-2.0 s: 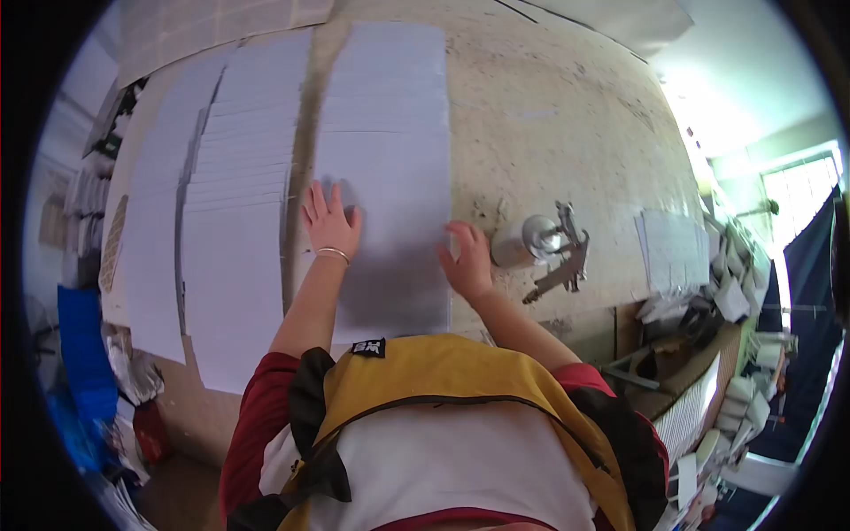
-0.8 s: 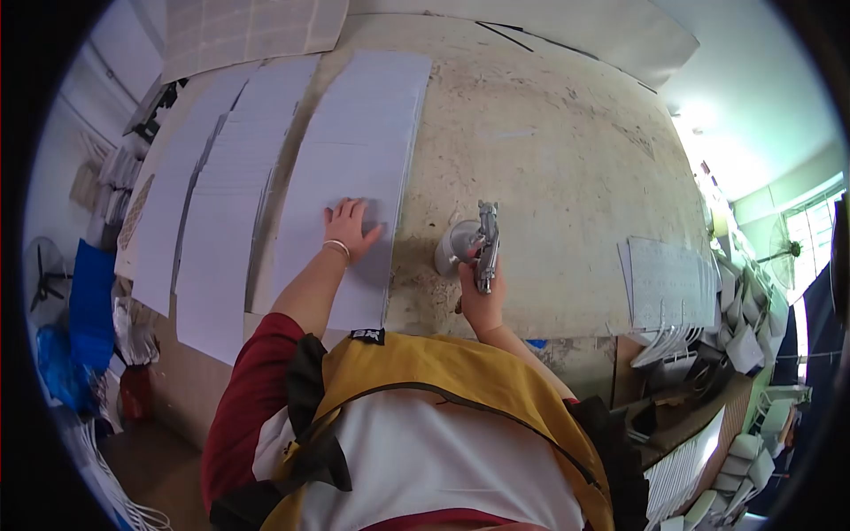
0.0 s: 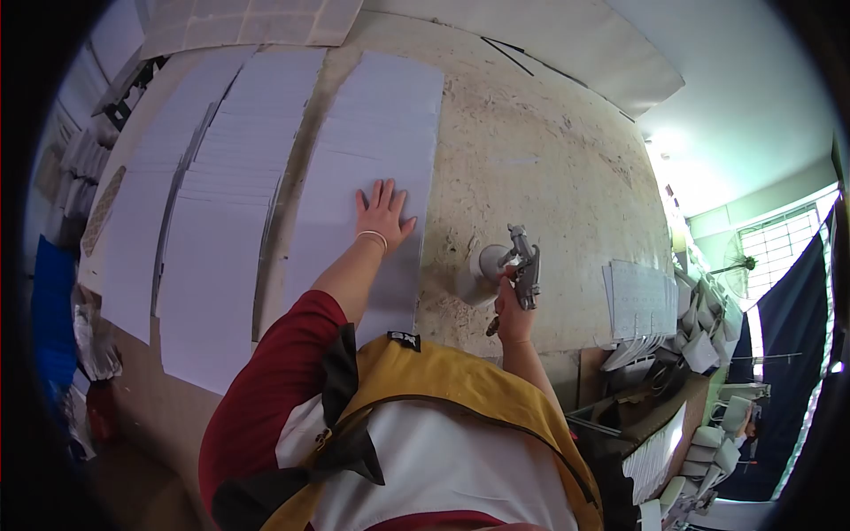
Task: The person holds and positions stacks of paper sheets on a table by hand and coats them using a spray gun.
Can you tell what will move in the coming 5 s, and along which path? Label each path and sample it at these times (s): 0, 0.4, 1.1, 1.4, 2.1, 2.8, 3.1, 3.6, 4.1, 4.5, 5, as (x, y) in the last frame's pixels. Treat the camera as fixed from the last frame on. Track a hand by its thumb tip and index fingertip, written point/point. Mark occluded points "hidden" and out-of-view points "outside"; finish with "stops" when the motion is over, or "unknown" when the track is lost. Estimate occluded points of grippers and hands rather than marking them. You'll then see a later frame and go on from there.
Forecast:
metal spray gun with cup: (510, 269) (478, 239) (477, 271) (483, 278) (491, 280) (501, 255) (502, 251) (487, 231) (485, 185) (473, 152) (458, 129)
right hand: (502, 281)/(507, 271) (483, 239)/(480, 237) (483, 281)/(482, 282) (487, 291)/(487, 294) (492, 293)/(490, 296) (506, 262)/(503, 269) (504, 260)/(505, 258) (491, 238)/(490, 238) (488, 185)/(487, 191) (473, 148)/(472, 154) (454, 121)/(455, 129)

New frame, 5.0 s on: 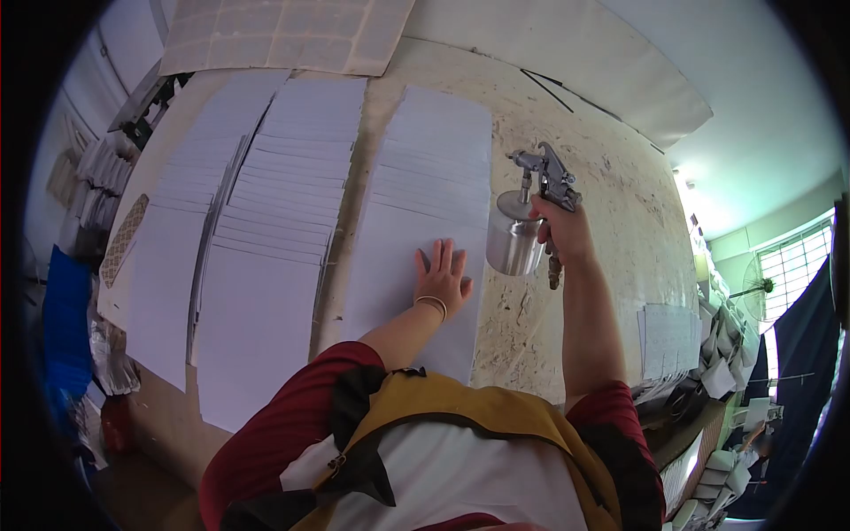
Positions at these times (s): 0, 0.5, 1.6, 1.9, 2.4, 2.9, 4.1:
metal spray gun with cup: (534, 206) (541, 201) (564, 231) (563, 248) (552, 281) (549, 298) (529, 334)
right hand: (532, 199)/(531, 206) (538, 189)/(537, 200) (566, 221)/(564, 234) (567, 239)/(564, 251) (558, 279)/(556, 283) (554, 299)/(552, 306) (535, 337)/(533, 342)

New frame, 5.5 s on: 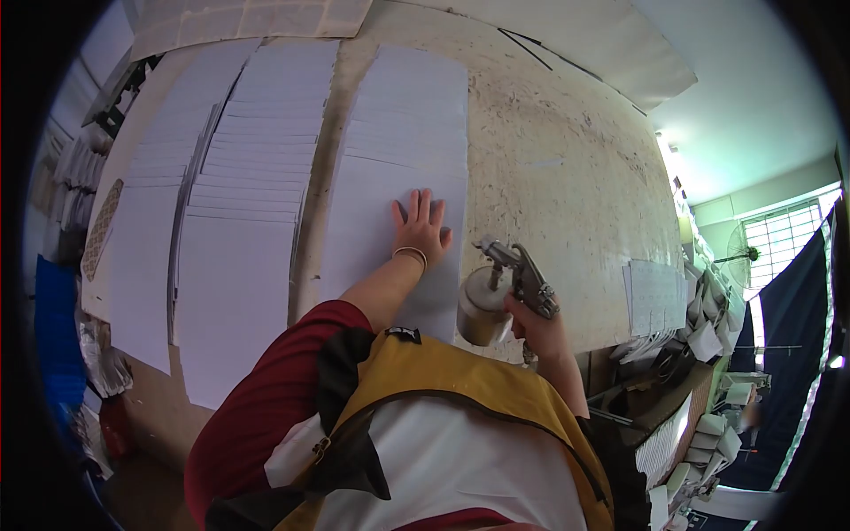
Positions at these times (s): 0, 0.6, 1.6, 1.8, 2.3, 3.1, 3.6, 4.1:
metal spray gun with cup: (503, 289) (490, 273) (484, 259) (495, 256) (485, 245) (491, 245) (485, 231) (489, 214)
right hand: (508, 295)/(507, 303) (495, 280)/(495, 284) (488, 264)/(488, 267) (495, 261)/(495, 264) (486, 253)/(487, 263) (491, 252)/(491, 253) (484, 234)/(483, 238) (486, 213)/(485, 221)

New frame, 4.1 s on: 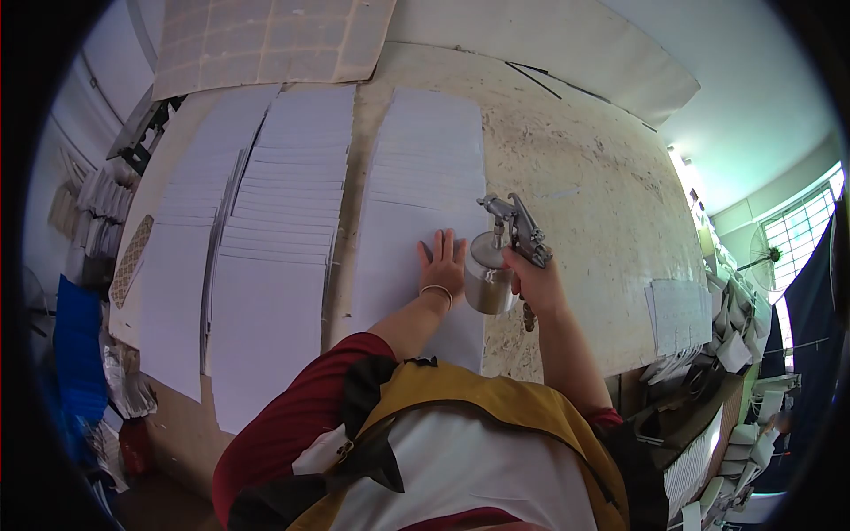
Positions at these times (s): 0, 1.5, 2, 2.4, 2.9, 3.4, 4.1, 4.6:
metal spray gun with cup: (507, 251) (510, 232) (505, 222) (506, 226) (527, 248) (532, 261) (548, 285) (552, 324)
right hand: (504, 250)/(504, 257) (511, 227)/(510, 233) (508, 215)/(507, 227) (510, 217)/(509, 229) (534, 243)/(532, 248) (540, 259)/(539, 262) (556, 284)/(553, 292) (559, 322)/(555, 332)

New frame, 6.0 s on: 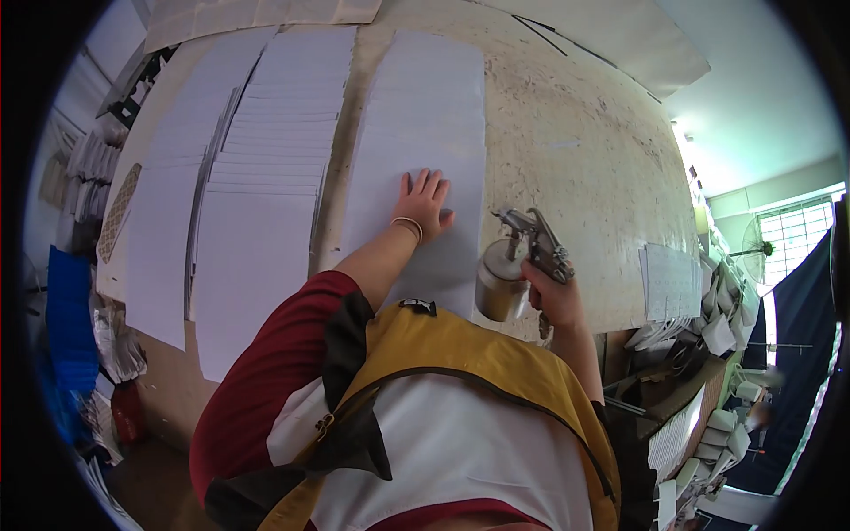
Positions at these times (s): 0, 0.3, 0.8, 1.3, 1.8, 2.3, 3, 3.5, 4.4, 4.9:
metal spray gun with cup: (521, 262) (525, 258) (509, 243) (489, 237) (490, 228) (507, 238) (507, 237) (551, 259) (521, 236) (514, 210)
right hand: (523, 263)/(522, 267) (531, 258)/(530, 265) (511, 242)/(512, 252) (493, 240)/(495, 248) (496, 231)/(496, 236) (515, 237)/(513, 242) (514, 240)/(513, 241) (563, 263)/(563, 250) (529, 235)/(525, 231) (518, 210)/(514, 208)

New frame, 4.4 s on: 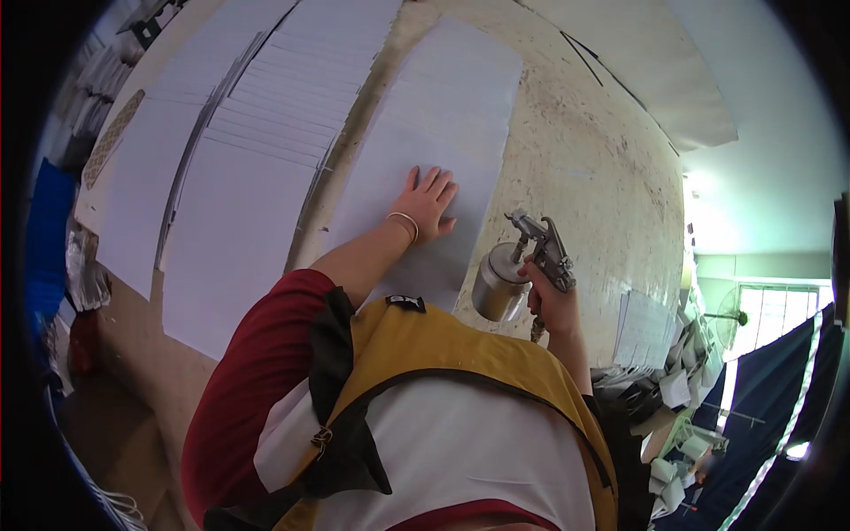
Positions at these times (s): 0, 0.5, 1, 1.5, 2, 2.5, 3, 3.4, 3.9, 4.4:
metal spray gun with cup: (521, 264) (520, 236) (514, 228) (530, 249) (508, 253) (507, 260) (549, 312) (527, 336) (519, 362) (363, 367)
right hand: (529, 265)/(526, 260) (524, 237)/(520, 233) (518, 233)/(515, 233) (532, 253)/(530, 253) (513, 257)/(511, 262) (514, 270)/(512, 267) (534, 327)/(541, 316) (514, 354)/(525, 342) (516, 378)/(517, 370) (369, 392)/(371, 382)

